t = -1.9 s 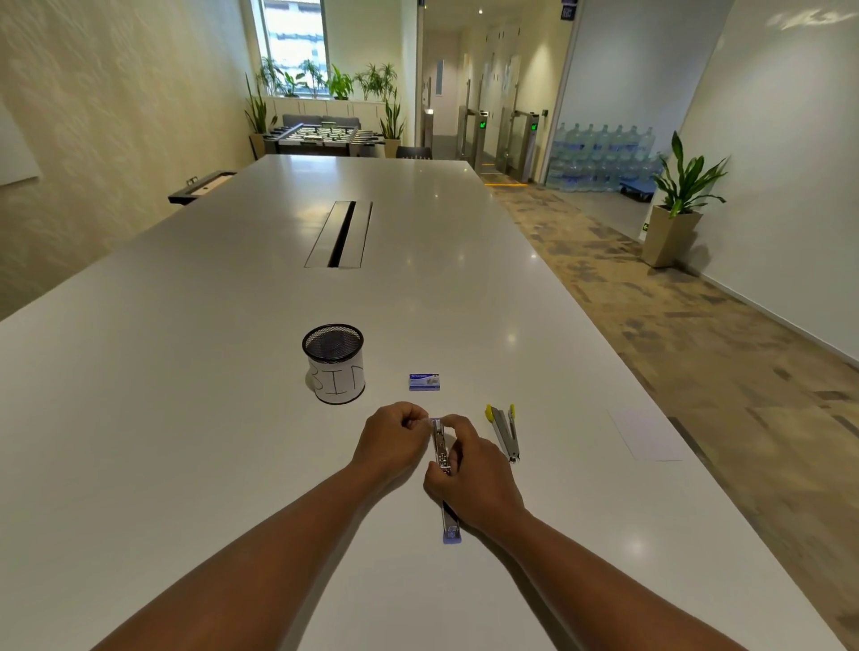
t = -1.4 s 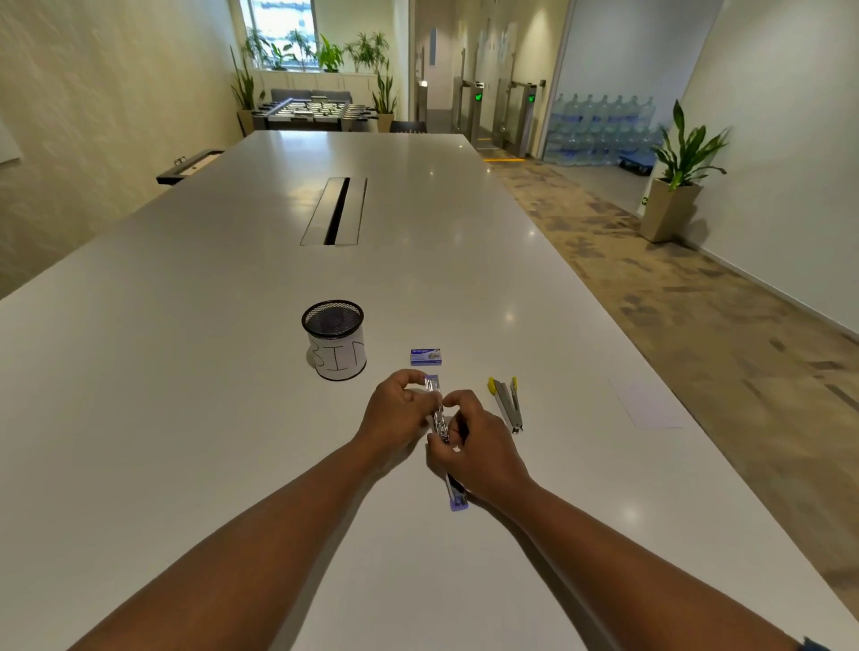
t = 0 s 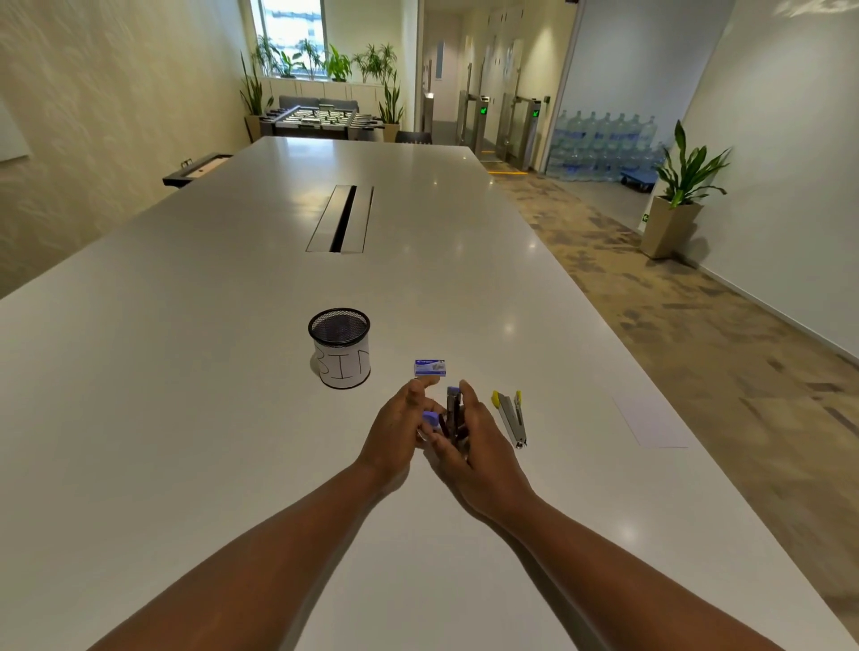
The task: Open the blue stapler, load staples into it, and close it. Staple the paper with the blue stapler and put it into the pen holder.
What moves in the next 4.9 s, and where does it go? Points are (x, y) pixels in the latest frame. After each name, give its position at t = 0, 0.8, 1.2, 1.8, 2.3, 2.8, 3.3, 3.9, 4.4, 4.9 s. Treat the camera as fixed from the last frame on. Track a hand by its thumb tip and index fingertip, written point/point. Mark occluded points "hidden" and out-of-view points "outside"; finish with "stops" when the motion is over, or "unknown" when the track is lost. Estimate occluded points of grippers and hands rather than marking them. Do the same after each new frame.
blue stapler: (450, 416) (442, 446) (438, 448) (436, 434) (524, 426) (703, 450) (714, 440) (540, 373) (487, 368) (490, 349)
small pale pink paper: (651, 421) (651, 421) (651, 421) (651, 421) (651, 421) (646, 422) (656, 430) (479, 377) (434, 357) (430, 373)
left hand: (424, 380)/(445, 381) (432, 396)/(422, 425) (431, 396)/(417, 424) (420, 397)/(430, 407) (474, 409)/(485, 420) (663, 440)/(633, 399) (643, 433)/(637, 410) (479, 385)/(481, 365) (422, 355)/(411, 347) (417, 343)/(429, 336)
right hand: (432, 431)/(458, 381) (428, 446)/(444, 454) (424, 446)/(445, 458) (426, 440)/(443, 442) (525, 434)/(536, 447) (691, 456)/(701, 492) (700, 446)/(699, 462) (500, 370)/(493, 362) (449, 375)/(461, 370) (460, 349)/(451, 341)

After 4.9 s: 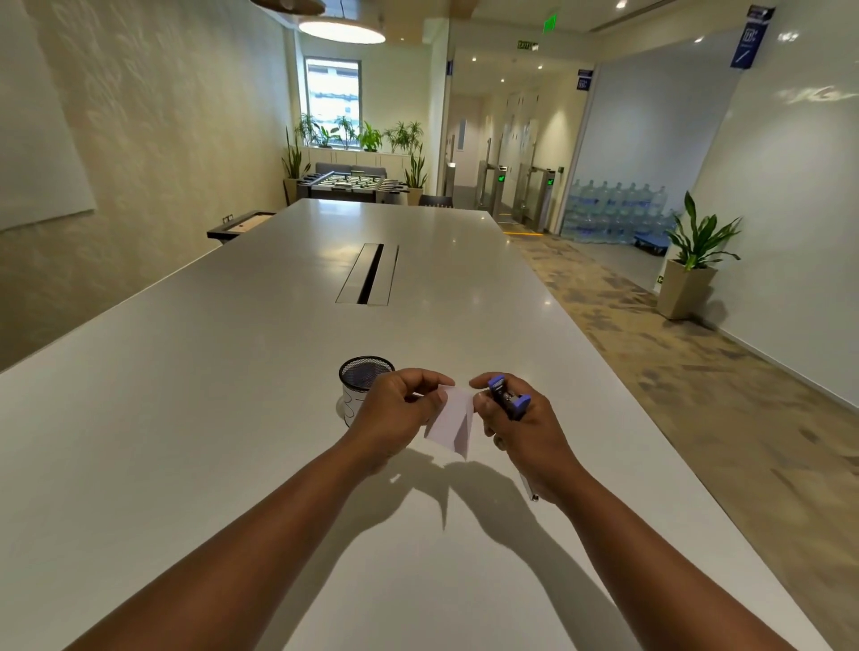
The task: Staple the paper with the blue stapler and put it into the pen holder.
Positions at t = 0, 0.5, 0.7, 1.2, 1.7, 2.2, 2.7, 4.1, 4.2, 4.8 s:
blue stapler: (507, 399) (496, 412) (499, 414) (509, 401) (518, 400) (519, 398) (520, 413) (509, 427) stops
small pale pink paper: (452, 419) (453, 435) (454, 439) (465, 434) (461, 433) (461, 435) (465, 434) (471, 460) (473, 457) (466, 441)
left hand: (441, 391)/(451, 385) (451, 405)/(461, 403) (457, 411)/(466, 407) (467, 405)/(470, 407) (468, 408)/(464, 407) (467, 408)/(466, 389) (464, 404)/(462, 398) (466, 409)/(471, 421) (462, 409)/(466, 422) (468, 416)/(465, 422)
right hand: (480, 398)/(472, 390) (477, 425)/(481, 424) (478, 432)/(494, 435) (488, 419)/(508, 423) (489, 419)/(498, 418) (485, 419)/(502, 403) (476, 418)/(475, 418) (488, 440)/(496, 453) (485, 435)/(488, 448) (493, 430)/(481, 430)

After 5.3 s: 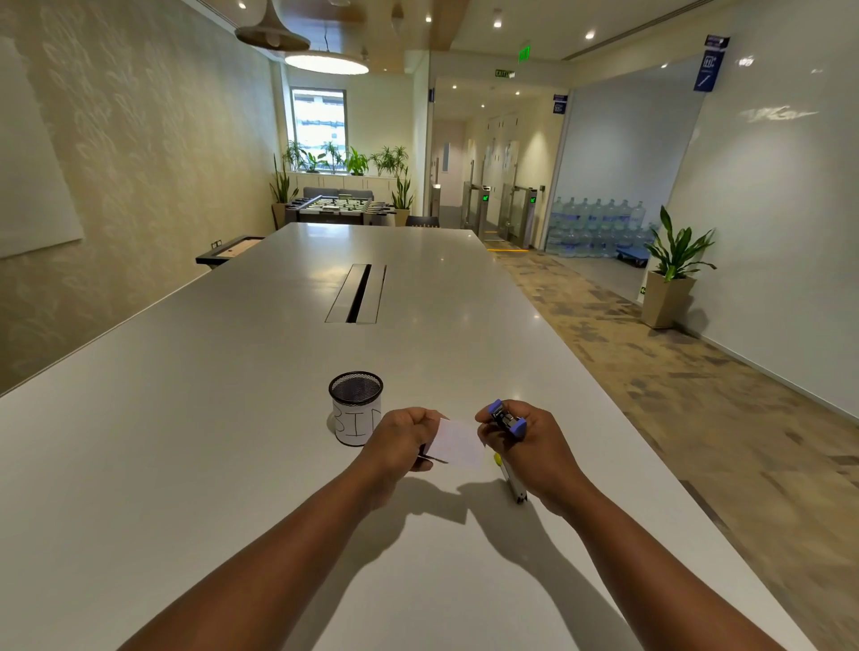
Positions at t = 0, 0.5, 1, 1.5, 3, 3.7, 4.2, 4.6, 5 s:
blue stapler: (506, 420) (525, 419) (474, 456) (472, 456) (447, 466) (452, 477) stops
small pale pink paper: (455, 442) (455, 423) (462, 412) (464, 416) (430, 416) (442, 411) (448, 409) (458, 401) (459, 395)
left hand: (434, 419)/(452, 427) (436, 426)/(438, 408) (446, 422)/(447, 405) (441, 420)/(437, 407) (412, 423)/(407, 410) (426, 411)/(431, 400) (434, 407)/(428, 388) (434, 403)/(447, 390) (443, 395)/(449, 388)
right hand: (490, 431)/(478, 422) (499, 410)/(499, 425) (456, 431)/(456, 423) (457, 426)/(454, 419) (442, 454)/(466, 467) (462, 417)/(457, 407) (478, 407)/(473, 401) (481, 399)/(471, 388) (482, 398)/(470, 391)

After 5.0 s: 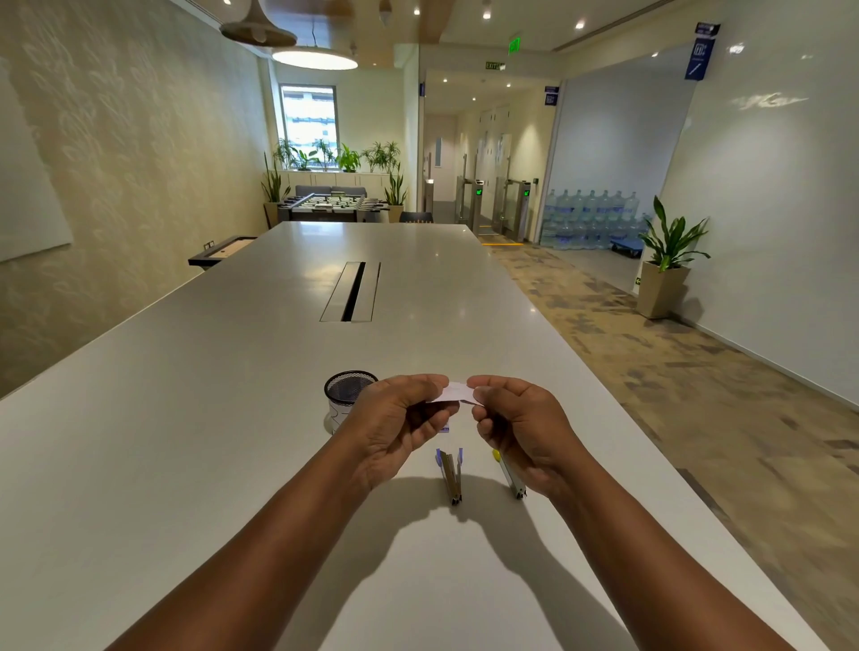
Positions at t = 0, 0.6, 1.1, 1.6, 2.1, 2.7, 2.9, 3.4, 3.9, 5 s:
small pale pink paper: (455, 393) (455, 394) (457, 396) (450, 406) (456, 406) (455, 409) (461, 402) (457, 409) (449, 414) (350, 384)
left hand: (439, 393)/(445, 386) (439, 406)/(444, 387) (449, 409)/(441, 388) (443, 391)/(436, 394) (449, 403)/(440, 397) (450, 398)/(442, 398) (457, 414)/(448, 397) (447, 400)/(441, 399) (431, 435)/(431, 407) (309, 460)/(320, 463)
right hand: (478, 395)/(467, 388) (475, 394)/(469, 375) (466, 410)/(464, 376) (460, 416)/(458, 385) (463, 416)/(461, 388) (465, 417)/(462, 389) (469, 414)/(467, 386) (465, 418)/(462, 391) (467, 425)/(467, 395) (370, 377)/(358, 376)

